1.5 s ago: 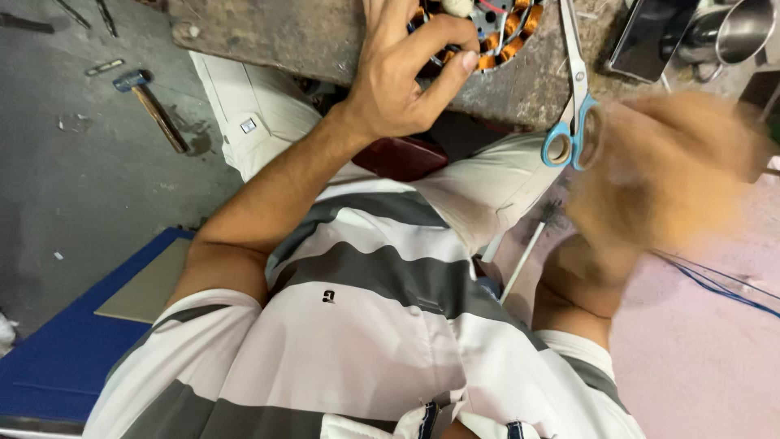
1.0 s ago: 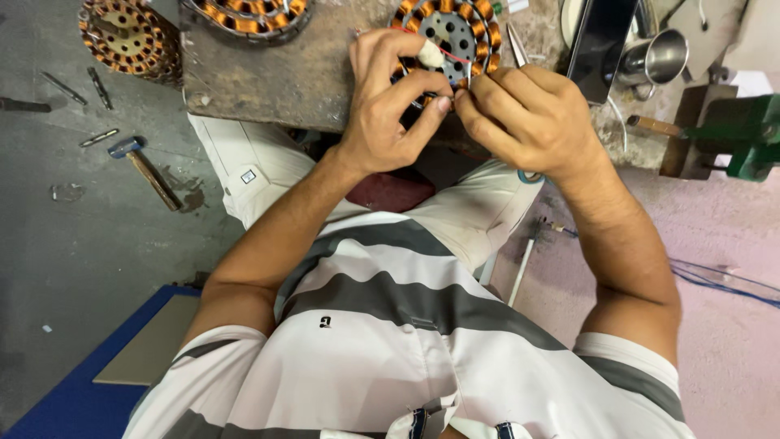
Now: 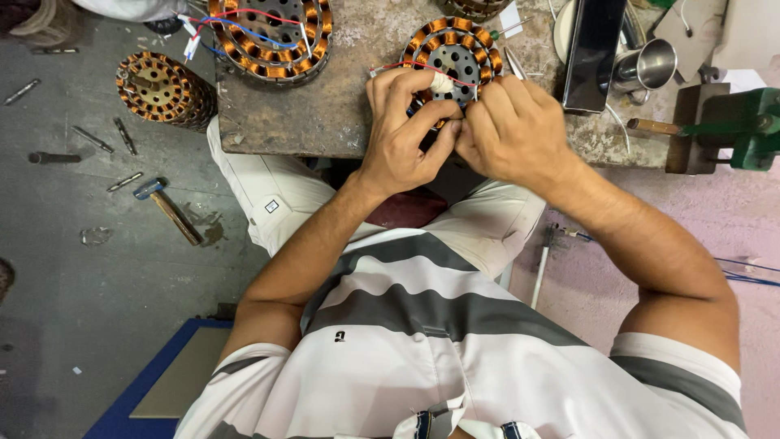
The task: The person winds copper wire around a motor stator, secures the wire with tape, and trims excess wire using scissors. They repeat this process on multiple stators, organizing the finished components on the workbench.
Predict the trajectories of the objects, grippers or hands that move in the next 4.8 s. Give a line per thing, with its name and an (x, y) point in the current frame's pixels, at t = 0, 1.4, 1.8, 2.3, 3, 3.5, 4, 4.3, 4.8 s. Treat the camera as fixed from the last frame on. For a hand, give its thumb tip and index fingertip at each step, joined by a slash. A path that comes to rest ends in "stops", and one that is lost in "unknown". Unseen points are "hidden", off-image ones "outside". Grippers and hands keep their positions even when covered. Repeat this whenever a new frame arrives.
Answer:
copper-wound stator with dark grey core: (451, 71) (263, 43) (272, 31) (289, 8) stops
copper-wound stator with brass-coloured core: hidden hidden hidden hidden (506, 14) (466, 77) stops
left hand: (454, 125)/(451, 111) (275, 107)/(240, 71) unknown
right hand: (468, 115)/(483, 119) (414, 214)/(418, 219) (410, 211)/(414, 217) (410, 211)/(413, 216) (439, 244)/(435, 235) outside outside outside outside

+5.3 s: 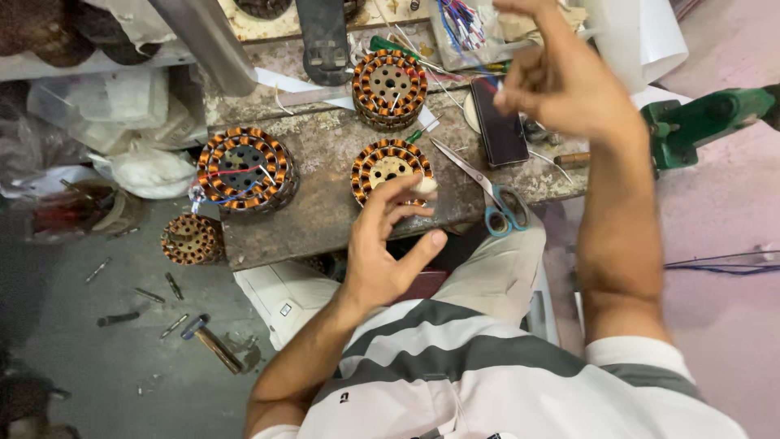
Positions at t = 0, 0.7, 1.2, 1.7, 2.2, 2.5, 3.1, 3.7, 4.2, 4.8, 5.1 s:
red, blue and black lead wires with white connector: (496, 88) (433, 215) (431, 235) (427, 257) (423, 262) (414, 267) (388, 255) (395, 211) (404, 208) stops
left hand: (440, 234)/(418, 176) (437, 229)/(441, 227) (438, 245)/(440, 247) (446, 252)/(444, 241) (437, 252)/(434, 258) (429, 256)/(431, 260) (410, 244)/(408, 242) (404, 197)/(399, 189) (415, 205)/(408, 192) stops
right hand: (504, 109)/(498, 17) (445, 275)/(431, 210) (464, 209)/(473, 190) (450, 230)/(457, 222) (442, 238)/(453, 237) (457, 227)/(464, 245) (419, 235)/(427, 233) (437, 187)/(430, 181) (435, 191)/(430, 187) (436, 193)/(432, 189) (428, 190)/(425, 186)

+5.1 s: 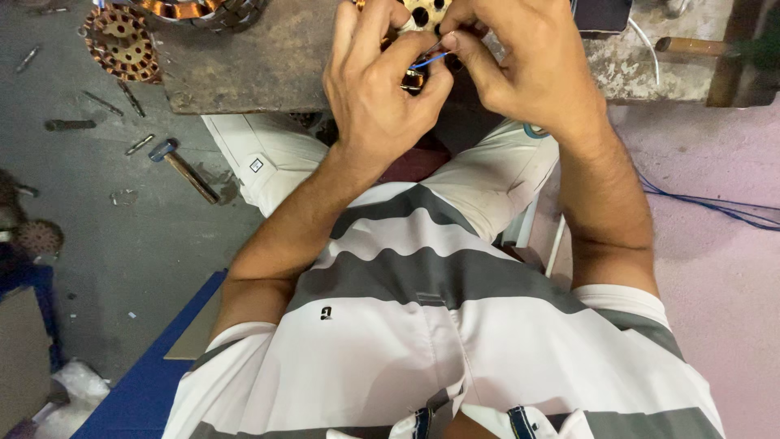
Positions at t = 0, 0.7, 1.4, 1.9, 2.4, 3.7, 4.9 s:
red, blue and black lead wires with white connector: (422, 65) (416, 76) (410, 76) (411, 79) (406, 84) (402, 81) (398, 84)
left hand: (441, 61)/(431, 40) (436, 64)/(428, 46) (428, 65)/(418, 44) stops
right hand: (464, 37)/(462, 30) (455, 26)/(453, 12) (466, 66)/(448, 53) (463, 58)/(459, 45) unknown

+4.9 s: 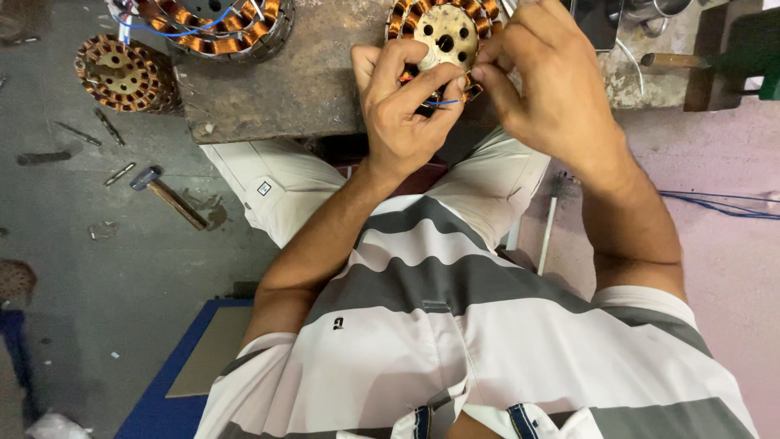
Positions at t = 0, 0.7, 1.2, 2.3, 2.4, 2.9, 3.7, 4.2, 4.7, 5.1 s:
blue-handled scissors: (534, 66) (534, 66) (534, 66) (534, 66) (534, 66) (534, 66) (553, 133) (508, 175) (505, 168) (565, 69)
right hand: (478, 72)/(486, 64) (477, 87)/(483, 80) (478, 79)/(485, 75) (480, 73)/(487, 70) (480, 82)/(488, 79) (477, 57)/(488, 48) (530, 167)/(530, 155) (555, 204)/(499, 222) (558, 206)/(508, 213) (559, 115)/(582, 100)

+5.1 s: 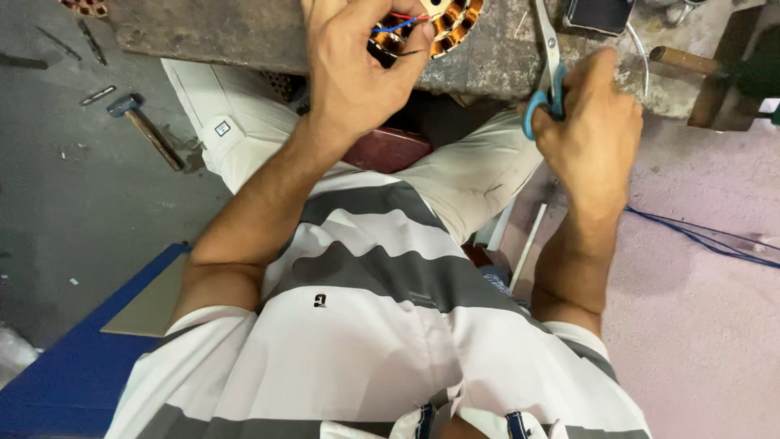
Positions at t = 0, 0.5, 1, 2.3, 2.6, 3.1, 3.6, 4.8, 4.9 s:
blue-handled scissors: (551, 46) (526, 31) stops
red, blue and black lead wires with white connector: (390, 28) (389, 22) (385, 51) (382, 34) (384, 34) (386, 38) (387, 37) (402, 35) (404, 10)
left hand: (424, 25)/(414, 18) (414, 25)/outside (415, 37)/(407, 11) (403, 36)/(400, 9) (402, 39)/(398, 9) (408, 38)/(403, 10) (409, 39)/(402, 10) (381, 53)/(382, 9) (376, 34)/(376, 3)
right hand: (538, 100)/(565, 87) (451, 22)/outside (431, 22)/(444, 7) (430, 24)/(435, 8) (431, 30)/(428, 4) (444, 26)/(446, 6) (431, 33)/(430, 15) (475, 61)/outside (465, 41)/outside

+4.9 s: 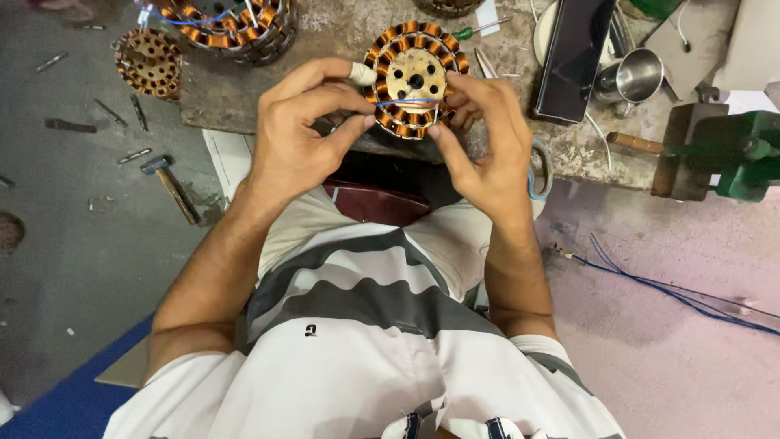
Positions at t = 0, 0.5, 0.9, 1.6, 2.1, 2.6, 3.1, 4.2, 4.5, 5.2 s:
red, blue and black lead wires with white connector: (388, 105) (392, 36) (400, 7) outside (374, 16) (354, 10) (376, 51) (375, 44) (363, 39) (352, 36)
left hand: (367, 120)/(366, 100) (366, 47)/(367, 22) (403, 33)/outside outside (376, 10)/outside (351, 10)/(351, 1) (373, 50)/(373, 40) (386, 85)/(390, 73) stops
right hand: (433, 127)/(451, 79) (440, 74)/(446, 67) (439, 38)/(448, 33) (396, 106)/(414, 91) (383, 158)/(376, 144) (406, 124)/(414, 104) (427, 78)/(470, 29) (454, 83)/(486, 66) (413, 123)/(396, 109) (414, 89)/(407, 74)

